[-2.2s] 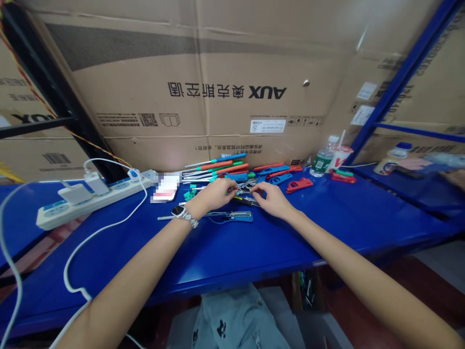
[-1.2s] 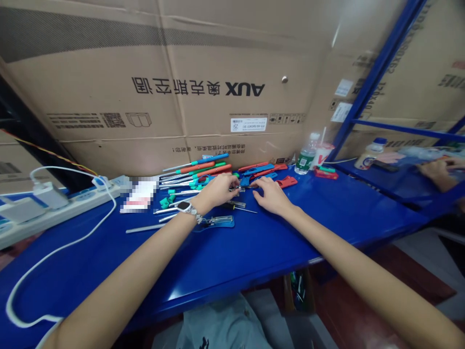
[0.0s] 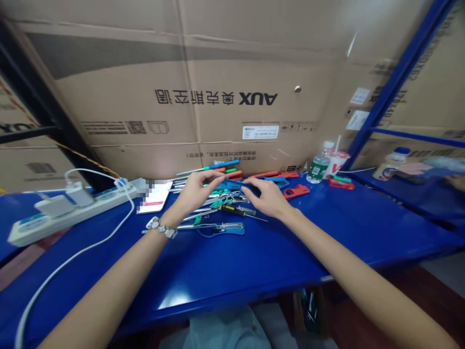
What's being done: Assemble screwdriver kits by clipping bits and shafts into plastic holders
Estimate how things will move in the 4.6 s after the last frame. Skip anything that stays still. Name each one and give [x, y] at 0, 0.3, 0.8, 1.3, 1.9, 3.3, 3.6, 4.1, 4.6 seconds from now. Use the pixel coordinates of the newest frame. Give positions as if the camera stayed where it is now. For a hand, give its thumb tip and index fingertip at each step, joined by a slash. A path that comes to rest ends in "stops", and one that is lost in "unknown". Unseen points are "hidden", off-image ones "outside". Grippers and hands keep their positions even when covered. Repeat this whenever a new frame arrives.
blue plastic holder half: [231, 186] [210, 202] [215, 211] [215, 211] [255, 203] [262, 206] stops
blue plastic holder half: [230, 186] [230, 186] [230, 186] [230, 186] [230, 186] hidden hidden [259, 188] [268, 188]
left hand: [225, 177]/[227, 181] [199, 188]/[197, 200] [201, 189]/[191, 207] [201, 192]/[196, 201] [240, 200]/[232, 208] [214, 190]/[215, 187] [215, 190]/[218, 188] [248, 192]/[249, 189] [253, 179]/[254, 179]
right hand: [242, 189]/[239, 185] [216, 206]/[220, 209] [220, 216]/[220, 200] [219, 215]/[221, 204] [258, 209]/[255, 200] [232, 187]/[229, 187] [250, 183]/[243, 184] [266, 193]/[260, 185] [273, 183]/[267, 181]

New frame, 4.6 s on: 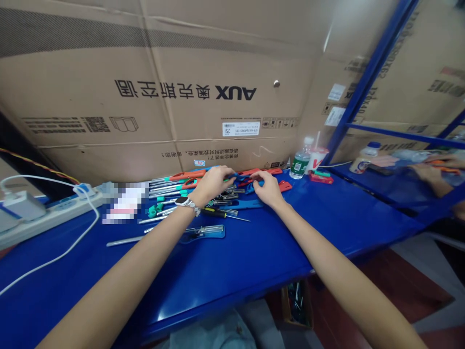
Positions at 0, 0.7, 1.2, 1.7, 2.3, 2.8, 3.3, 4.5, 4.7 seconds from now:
blue plastic housing with metal shaft: [203, 233] [203, 233] [203, 233] [193, 236] [196, 236] [196, 236] [194, 236] stops
blue plastic holder half: [251, 187] [200, 194] [190, 225] [179, 238] [177, 241] [175, 242] [170, 242] [174, 244] [173, 247]
left hand: [234, 179]/[235, 179] [183, 214]/[188, 214] [165, 208]/[173, 208] [168, 226]/[175, 227] [188, 245]/[188, 230] [190, 244]/[190, 229] [186, 241]/[189, 229] [181, 230]/[183, 237] [172, 235]/[178, 241]
right hand: [255, 182]/[249, 179] [197, 187]/[197, 194] [198, 227]/[201, 219] [193, 243]/[194, 229] stops

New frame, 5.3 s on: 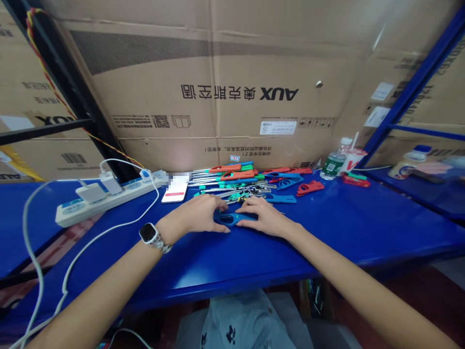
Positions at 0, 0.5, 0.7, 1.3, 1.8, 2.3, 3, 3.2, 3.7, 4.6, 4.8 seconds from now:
blue plastic holder half: [234, 218] [233, 220] [233, 213] [255, 202] [270, 204] stops
small green plastic clip: hidden hidden hidden hidden [224, 185] [222, 183] [223, 179] [231, 193] [234, 194] [227, 194] [225, 198]
left hand: [229, 229]/[228, 213] [226, 230]/[224, 217] [225, 231]/[226, 210] [216, 191]/[217, 195] [211, 188]/[212, 192] [213, 191]/[215, 194] [225, 197]/[221, 189] [233, 199]/[229, 193] [233, 196]/[235, 189] [230, 191]/[221, 209] [228, 187]/[215, 212]
right hand: [237, 226]/[233, 215] [236, 226]/[235, 216] [240, 220]/[236, 210] [255, 207]/[254, 199] [235, 187]/[231, 188] [232, 186]/[231, 186] [222, 180]/[229, 183] [230, 185]/[235, 189] [233, 183]/[238, 193] [228, 197]/[224, 194] [225, 198]/[227, 201]

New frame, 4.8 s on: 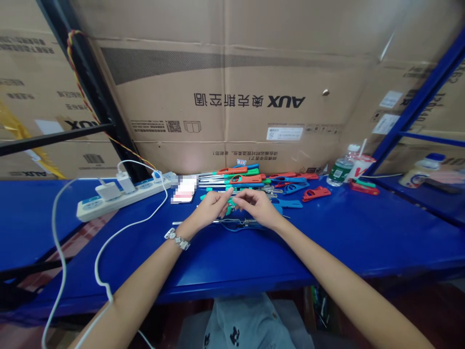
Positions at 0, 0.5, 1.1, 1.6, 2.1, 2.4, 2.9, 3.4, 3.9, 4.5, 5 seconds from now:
small green plastic clip: [232, 200] [234, 201] [232, 219] [234, 222] stops
left hand: [235, 189]/[222, 213] [233, 202]/[235, 199] [230, 218]/[233, 218] [230, 221]/[233, 222] [231, 222]/[234, 223] [233, 223]/[234, 224] [235, 223]/[235, 224] [231, 225]/[233, 227] [229, 222]/[230, 228] stops
right hand: [232, 200]/[234, 203] [232, 196]/[238, 207] [244, 220]/[244, 216] [242, 220]/[241, 218] [242, 220]/[240, 219] [242, 220]/[240, 219] [237, 223]/[240, 220] [237, 226]/[236, 226] [239, 224]/[238, 223] stops

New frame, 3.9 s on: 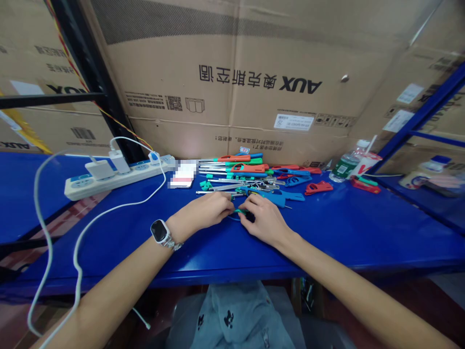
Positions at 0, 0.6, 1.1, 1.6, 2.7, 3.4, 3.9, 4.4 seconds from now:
blue plastic housing with metal shaft: [243, 215] [244, 213] [240, 212] [240, 213] [247, 215] [246, 215] [247, 215] [234, 213]
small green plastic clip: [239, 211] [238, 209] [237, 210] [237, 209] [239, 212] [239, 212] [239, 212] [229, 200]
left hand: [229, 210]/[230, 217] [227, 211]/[228, 216] [227, 211]/[229, 216] [227, 210]/[228, 217] [229, 210]/[231, 216] [222, 213]/[225, 216] [222, 215]/[224, 208] [219, 212]/[220, 214]
right hand: [240, 213]/[238, 212] [241, 211]/[237, 212] [240, 211]/[240, 214] [242, 209]/[239, 213] [241, 216]/[238, 214] [241, 217]/[240, 215] [241, 216]/[240, 215] [228, 213]/[226, 214]

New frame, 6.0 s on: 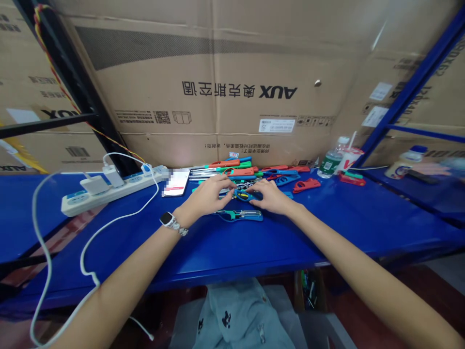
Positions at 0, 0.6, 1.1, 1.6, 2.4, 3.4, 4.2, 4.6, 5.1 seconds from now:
blue plastic housing with metal shaft: [243, 215] [243, 215] [227, 217] [229, 216] [231, 217] [232, 216] [229, 217] [225, 211] [230, 200]
blue plastic holder half: [251, 197] [232, 214] [229, 214] [233, 211] [233, 213] [232, 212] [229, 213] [226, 208] [231, 198]
small green plastic clip: [232, 214] hidden hidden [230, 214] [232, 216] [230, 215] [230, 216] [230, 210] [230, 202]
left hand: [233, 191]/[235, 192] [216, 185]/[218, 188] [230, 226]/[229, 208] [233, 224]/[229, 211] [235, 224]/[229, 214] [234, 223]/[229, 213] [234, 225]/[230, 211] [232, 220]/[231, 191] [232, 186]/[232, 201]
right hand: [250, 203]/[245, 193] [234, 219]/[226, 211] [235, 219]/[228, 214] [238, 218]/[231, 207] [238, 213]/[229, 211] [238, 208]/[237, 211] [231, 208]/[233, 208] [226, 206]/[235, 209] [232, 194]/[235, 205]

